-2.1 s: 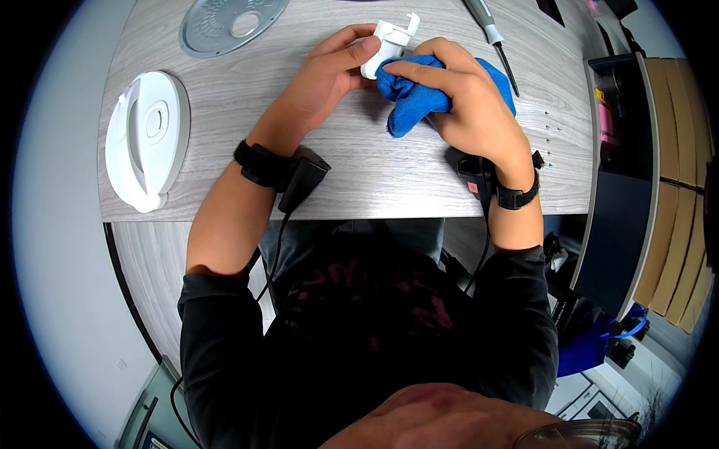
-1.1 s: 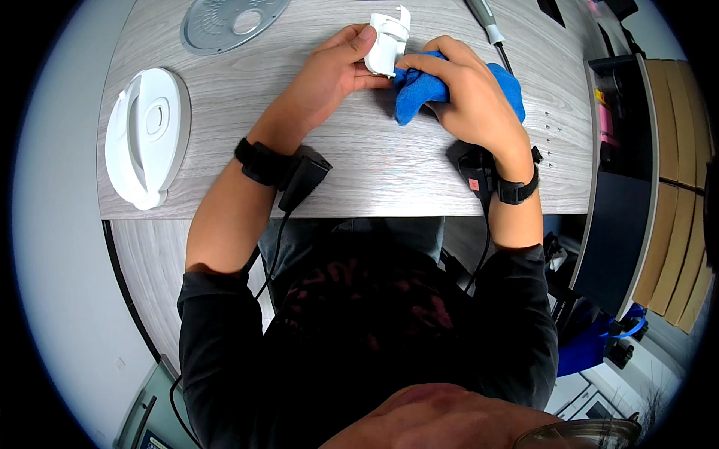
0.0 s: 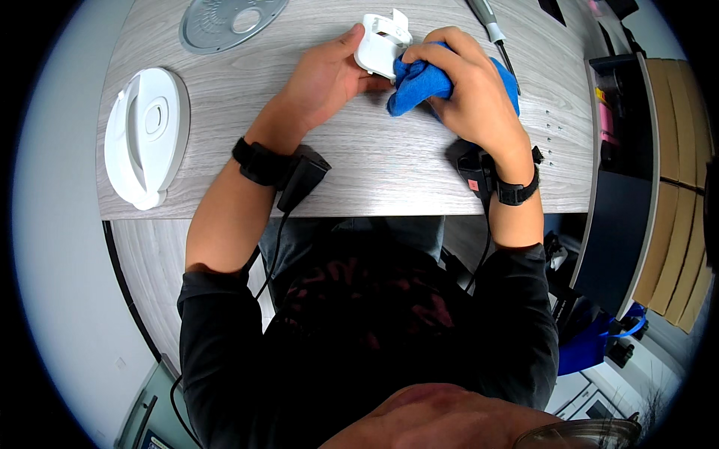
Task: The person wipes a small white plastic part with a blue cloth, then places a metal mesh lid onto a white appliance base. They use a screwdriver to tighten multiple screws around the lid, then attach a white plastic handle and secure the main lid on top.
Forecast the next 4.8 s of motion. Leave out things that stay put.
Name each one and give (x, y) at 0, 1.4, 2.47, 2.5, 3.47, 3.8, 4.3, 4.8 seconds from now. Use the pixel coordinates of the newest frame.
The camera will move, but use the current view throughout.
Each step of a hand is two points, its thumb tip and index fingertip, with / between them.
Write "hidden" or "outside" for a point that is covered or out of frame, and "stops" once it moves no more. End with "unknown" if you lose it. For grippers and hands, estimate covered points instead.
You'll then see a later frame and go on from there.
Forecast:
small white plastic part: (381, 46) (394, 64) (393, 68) (393, 68) (394, 44) stops
blue cloth: (433, 81) (444, 68) (446, 72) (447, 72) (440, 93) (446, 93) (431, 96) (447, 94)
left hand: (357, 25)/(391, 32) (397, 57)/(406, 51) (381, 65)/(403, 44) (382, 66)/(403, 44) (396, 90)/(392, 6) (397, 87)/(387, 7) (392, 82)/(388, 7) (390, 81)/(382, 3)
right hand: (425, 87)/(406, 58) (448, 76)/(419, 42) (448, 76)/(420, 42) (448, 76)/(421, 42) (440, 102)/(410, 65) (446, 101)/(421, 65) (434, 104)/(402, 72) (448, 102)/(421, 63)

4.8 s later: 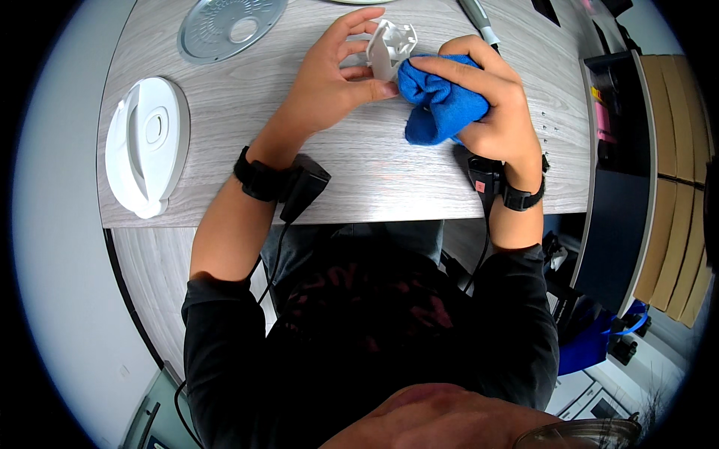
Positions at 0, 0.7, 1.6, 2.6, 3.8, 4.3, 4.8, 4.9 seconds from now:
small white plastic part: (390, 48) (390, 49) (391, 50) (380, 61) (374, 50) (379, 56) stops
blue cloth: (443, 101) (439, 101) (442, 102) (450, 86) (447, 84) (430, 92) (438, 97) (427, 103)
left hand: (387, 89)/(377, 11) (389, 91)/(374, 9) (393, 94)/(374, 6) (347, 35)/(394, 44) (343, 28)/(387, 31) (358, 42)/(391, 43) stops
right hand: (444, 108)/(416, 71) (446, 112)/(412, 77) (447, 112)/(413, 79) (443, 89)/(424, 50) (443, 87)/(426, 54) (420, 99)/(398, 74) (439, 102)/(413, 77) (429, 112)/(399, 85)

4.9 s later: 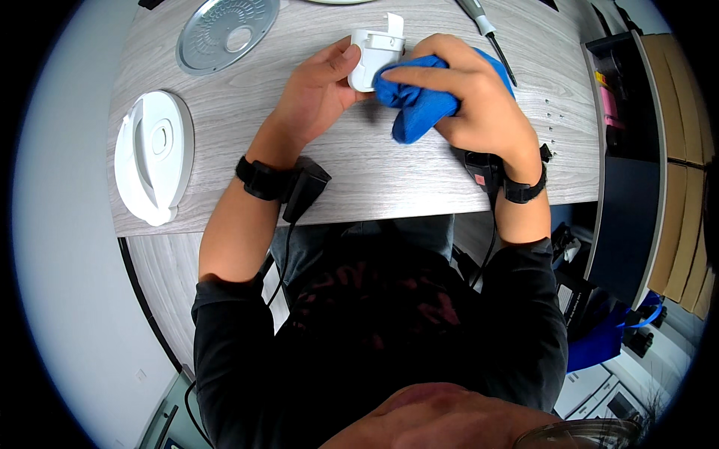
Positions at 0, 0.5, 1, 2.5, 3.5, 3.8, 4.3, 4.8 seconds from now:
small white plastic part: (375, 56) (375, 56) (375, 52) (336, 28) (534, 50) (528, 53) (534, 62) (534, 62)
blue cloth: (422, 99) (419, 100) (415, 89) (406, 78) (567, 126) (587, 123) outside outside
left hand: (346, 41)/(383, 39) (345, 38)/(385, 38) (351, 44)/(378, 39) (315, 16)/(336, 8) (534, 66)/(520, 26) (525, 72)/(519, 36) (504, 68)/(496, 38) (468, 44)/(466, 19)
right hand: (426, 107)/(392, 82) (421, 104)/(389, 82) (410, 95)/(386, 74) (407, 100)/(396, 45) (570, 148)/(611, 116) (592, 140)/(632, 123) (546, 12)/outside outside

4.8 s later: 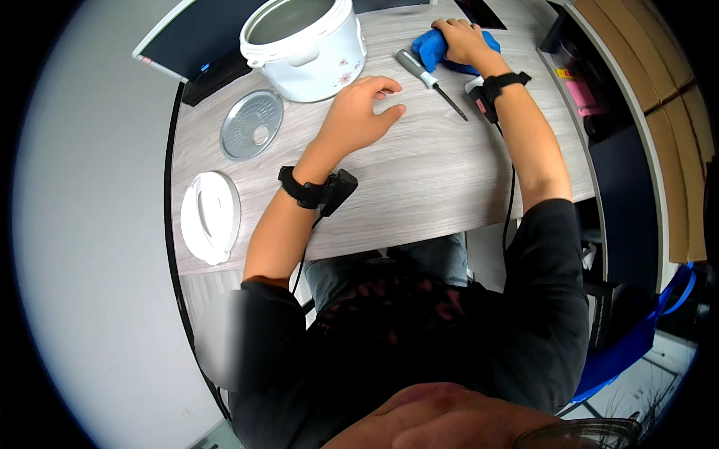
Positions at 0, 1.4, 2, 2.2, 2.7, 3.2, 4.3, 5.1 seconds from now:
blue cloth: (444, 49) (472, 54) stops
white rice cooker base: (306, 47) (339, 76) (336, 83) stops
round perforated metal lid: (252, 125) (252, 125) (249, 127) (250, 129) (269, 151) (265, 154) (292, 51) (330, 39)
left hand: (403, 109)/(398, 89) (285, 92)/(287, 75) (294, 155)/(268, 134) (298, 160)/(278, 138) (288, 184)/(272, 162) (287, 194)/(271, 169) (276, 110)/(282, 77) (306, 91)/(305, 66)
right hand: (451, 47)/(432, 25) (384, 94)/(413, 36) (339, 166)/(327, 139) (311, 158)/(301, 128) (302, 152)/(308, 109) (294, 149)/(311, 118) (337, 43)/(352, 18) (388, 34)/(412, 50)

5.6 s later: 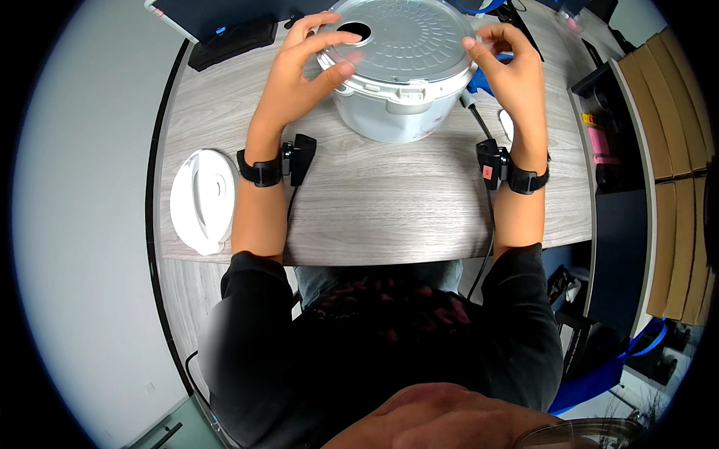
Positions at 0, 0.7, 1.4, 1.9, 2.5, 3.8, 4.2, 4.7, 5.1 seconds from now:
gray-handled screwdriver: (469, 102) (469, 102) (469, 102) (469, 102) (467, 100) (584, 193) (590, 201) (564, 170) (511, 138)
small dark screw: hidden hidden hidden hidden hidden hidden (530, 194) (491, 181) (445, 169)
left hand: (351, 70)/(356, 42) (349, 58)/(356, 25) (349, 62)/(359, 29) (336, 55)/(333, 11) (422, 164)/(425, 148) (524, 198)/(530, 188) (529, 198)/(530, 191) (501, 180)/(503, 176) (441, 170)/(442, 165)
right hand: (460, 41)/(476, 37) (444, 51)/(457, 26) (453, 50)/(463, 32) (464, 44)/(473, 23) (458, 99)/(472, 95) (577, 180)/(578, 180) (583, 192)/(583, 192) (558, 157)/(556, 153) (508, 121)/(509, 108)

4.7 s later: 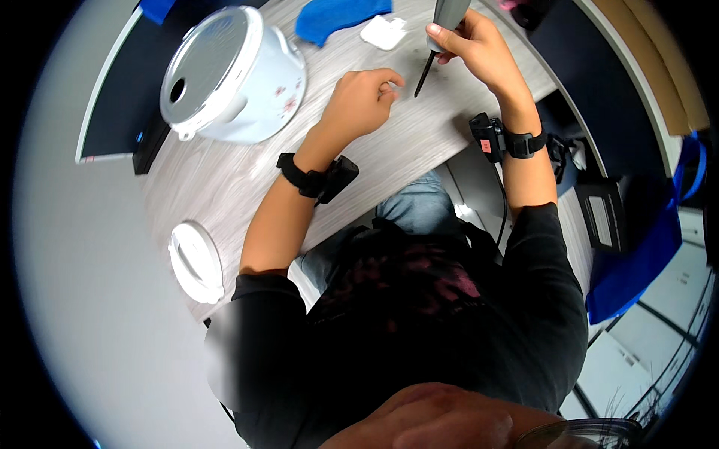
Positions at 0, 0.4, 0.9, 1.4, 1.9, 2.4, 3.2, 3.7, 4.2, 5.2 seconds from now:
gray-handled screwdriver: (439, 36) (320, 59) (289, 73) (283, 81) (174, 92) (130, 98) (133, 102) (131, 107) (131, 103) (134, 101)
small dark screw: (393, 100) (334, 121) (319, 126) (318, 133) (256, 120) (203, 95) (209, 95) hidden hidden hidden
left hand: (396, 93)/(397, 87) (331, 125)/(329, 120) (321, 131)/(316, 122) (318, 137)/(315, 120) (260, 123)/(249, 105) (206, 95)/(194, 82) (208, 98)/(201, 84) (204, 89)/(197, 86) (202, 89)/(203, 82) (208, 88)/(205, 78)
right hand: (422, 29)/(429, 29) (315, 46)/(313, 35) (284, 61)/(288, 52) (277, 74)/(277, 63) (176, 68)/(163, 46) (127, 66)/(112, 46) (131, 71)/(118, 49) (124, 84)/(121, 49) (131, 82)/(127, 63) (122, 87)/(118, 64)

